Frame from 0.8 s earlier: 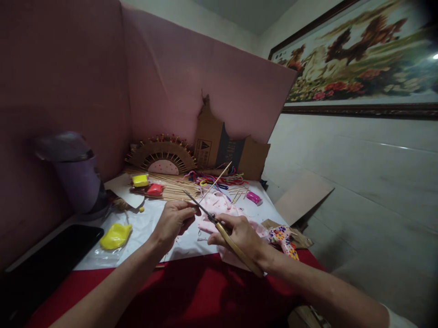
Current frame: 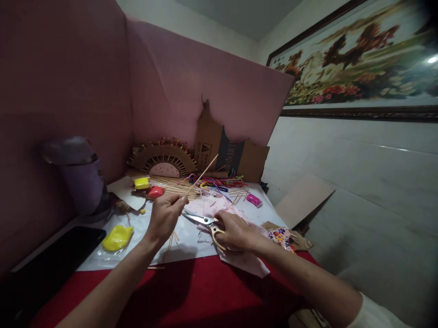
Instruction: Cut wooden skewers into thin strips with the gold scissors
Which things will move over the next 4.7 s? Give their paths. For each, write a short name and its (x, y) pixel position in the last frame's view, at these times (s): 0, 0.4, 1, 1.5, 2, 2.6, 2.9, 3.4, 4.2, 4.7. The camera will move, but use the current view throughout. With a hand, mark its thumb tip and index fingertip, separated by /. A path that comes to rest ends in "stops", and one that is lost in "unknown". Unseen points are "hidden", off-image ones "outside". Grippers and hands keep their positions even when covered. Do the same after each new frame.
wooden skewer: (190, 190) (201, 207) (199, 212) (182, 211) (177, 220) (160, 223) hidden hidden hidden hidden
left hand: (188, 198)/(189, 206) (198, 211)/(198, 219) (193, 215)/(192, 225) (200, 206)/(202, 213) (188, 192)/(188, 198) (171, 197)/(169, 205) unknown
right hand: (217, 233)/(218, 223) (210, 207)/(204, 201) (205, 212)/(208, 218) (228, 195)/(226, 197) (242, 181)/(236, 179) (203, 206)/(204, 211) (207, 212)/(206, 216) stops

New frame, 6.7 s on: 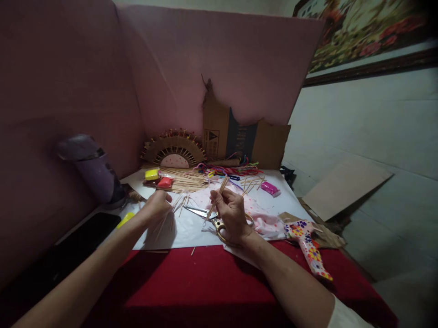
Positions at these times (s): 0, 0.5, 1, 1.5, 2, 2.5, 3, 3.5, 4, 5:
bundle of cut wooden sticks: (217, 198) (215, 197) (199, 206) (198, 206) (198, 202) (197, 200) (192, 200) (154, 218) (152, 221) hidden
right hand: (213, 193)/(212, 202) (214, 193)/(210, 199) (198, 213)/(198, 216) (195, 214)/(194, 215) (197, 211)/(193, 213) (197, 215)/(198, 219) (195, 216)/(194, 218) (196, 215)/(197, 219) (195, 217)/(197, 221) (201, 198)/(200, 209)

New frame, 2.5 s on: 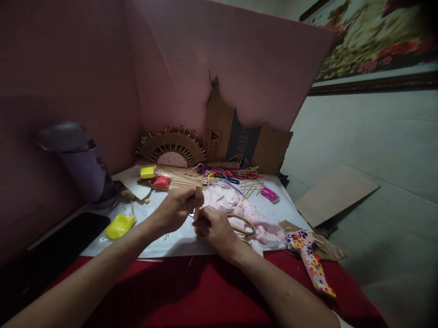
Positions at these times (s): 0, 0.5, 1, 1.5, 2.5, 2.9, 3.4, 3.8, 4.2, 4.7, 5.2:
bundle of cut wooden sticks: (198, 204) (191, 205) (147, 221) (144, 224) hidden hidden (146, 223) stops
short wooden stick: hidden hidden hidden hidden (204, 210) (209, 207) (211, 207) (209, 207) (211, 204) (204, 216) hidden
wooden skewer: hidden hidden hidden hidden hidden hidden hidden hidden (200, 206) (220, 173) (196, 172)
left hand: (203, 202)/(199, 208) (194, 208)/(193, 212) (157, 220)/(151, 222) (157, 207)/(148, 215) (206, 185)/(202, 197) (195, 177)/(195, 180) (186, 178)/(189, 178) (178, 184)/(178, 188) (200, 211)/(207, 208) (195, 212)/(205, 208) (202, 209)/(201, 213)
right hand: (197, 221)/(198, 226) (195, 222)/(194, 224) (196, 221)/(197, 225) (195, 223)/(196, 227) (203, 203)/(201, 215) (207, 200)/(207, 210) (210, 198)/(210, 207) (208, 201)/(208, 211) (209, 201)/(209, 209) (205, 206)/(208, 207) (194, 220)/(192, 223)

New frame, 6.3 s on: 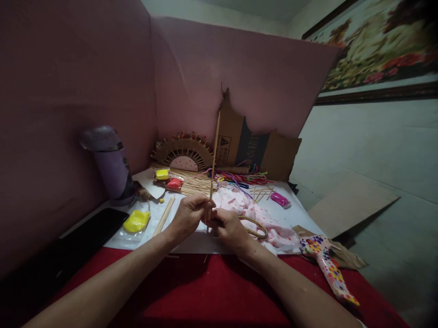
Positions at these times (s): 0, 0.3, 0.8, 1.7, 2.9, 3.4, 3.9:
gold scissors: (248, 227) (248, 227) (248, 227) (248, 227) (234, 229) (242, 217) (262, 220)
wooden skewer: (214, 171) (214, 171) (214, 172) (213, 172) (214, 174) (201, 182) (206, 191)
left hand: (213, 204)/(213, 212) (211, 205)/(213, 212) (216, 204)/(215, 209) (218, 194)/(216, 206) (217, 194)/(216, 203) (208, 188)/(207, 196) (210, 195)/(207, 205)
right hand: (210, 223)/(206, 227) (210, 222)/(207, 227) (210, 223)/(205, 226) (211, 222)/(207, 228) (246, 235)/(239, 227) (245, 225)/(236, 204) (253, 232)/(252, 217)

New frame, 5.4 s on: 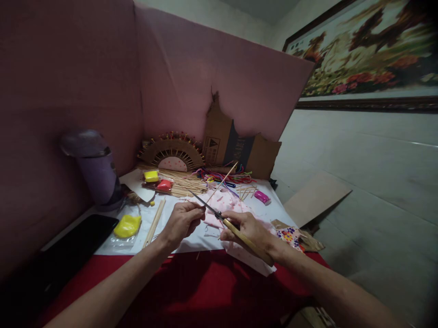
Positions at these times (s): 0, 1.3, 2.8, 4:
wooden skewer: (207, 202) (210, 211) (171, 203) (161, 206)
left hand: (207, 209)/(204, 218) (209, 217)/(200, 228) (172, 179)/(174, 186) (166, 180)/(167, 190)
right hand: (217, 236)/(224, 233) (216, 209)/(214, 205) (235, 183)/(231, 183) (197, 192)/(196, 192)

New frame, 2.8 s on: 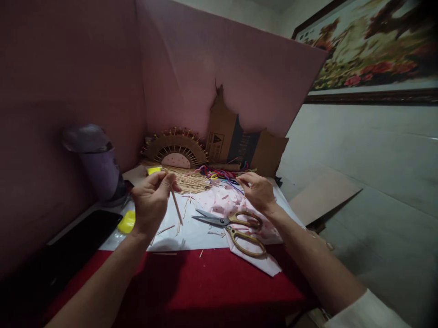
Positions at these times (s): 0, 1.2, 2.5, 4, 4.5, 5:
wooden skewer: (174, 200) (164, 203) hidden hidden hidden hidden
wooden skewer: hidden hidden (202, 178) (208, 174) (204, 182) (205, 189)
left hand: (175, 175)/(177, 182) (169, 176)/(170, 187) (211, 191)/(211, 197) (211, 191)/(212, 196) (207, 190)/(208, 197) (205, 195)/(199, 204)
right hand: (239, 180)/(236, 180) (201, 188)/(200, 189) (212, 222)/(206, 222) (201, 217)/(202, 224) (244, 232)/(237, 222) (243, 232)/(228, 222)

